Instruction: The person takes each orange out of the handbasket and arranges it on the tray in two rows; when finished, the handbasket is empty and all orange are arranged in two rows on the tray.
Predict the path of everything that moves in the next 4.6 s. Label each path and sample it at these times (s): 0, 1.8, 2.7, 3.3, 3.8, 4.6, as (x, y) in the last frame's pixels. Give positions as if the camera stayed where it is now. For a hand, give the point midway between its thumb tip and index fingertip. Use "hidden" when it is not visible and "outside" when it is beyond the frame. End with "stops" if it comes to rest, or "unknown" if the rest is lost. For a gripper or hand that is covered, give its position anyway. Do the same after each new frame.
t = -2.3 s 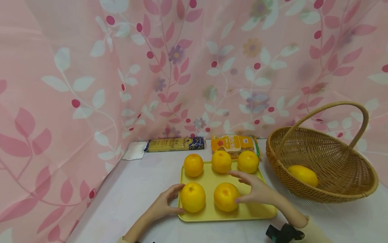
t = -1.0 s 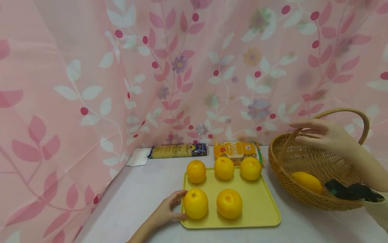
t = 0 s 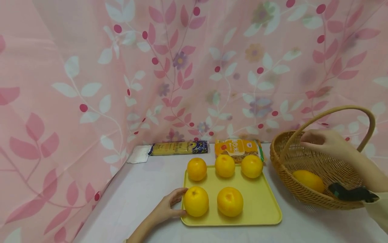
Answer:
orange: (308, 182) (304, 178) (296, 154) (302, 147) (305, 149) (284, 164)
right hand: (302, 143) (294, 171) (290, 148) (301, 140) (305, 142) (285, 160)

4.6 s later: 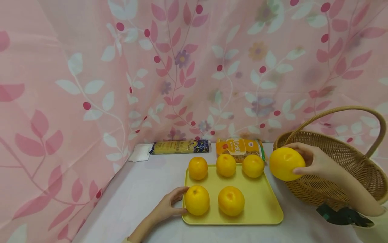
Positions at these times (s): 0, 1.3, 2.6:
orange: (287, 164) (266, 198) (265, 198)
right hand: (288, 160) (265, 193) (264, 194)

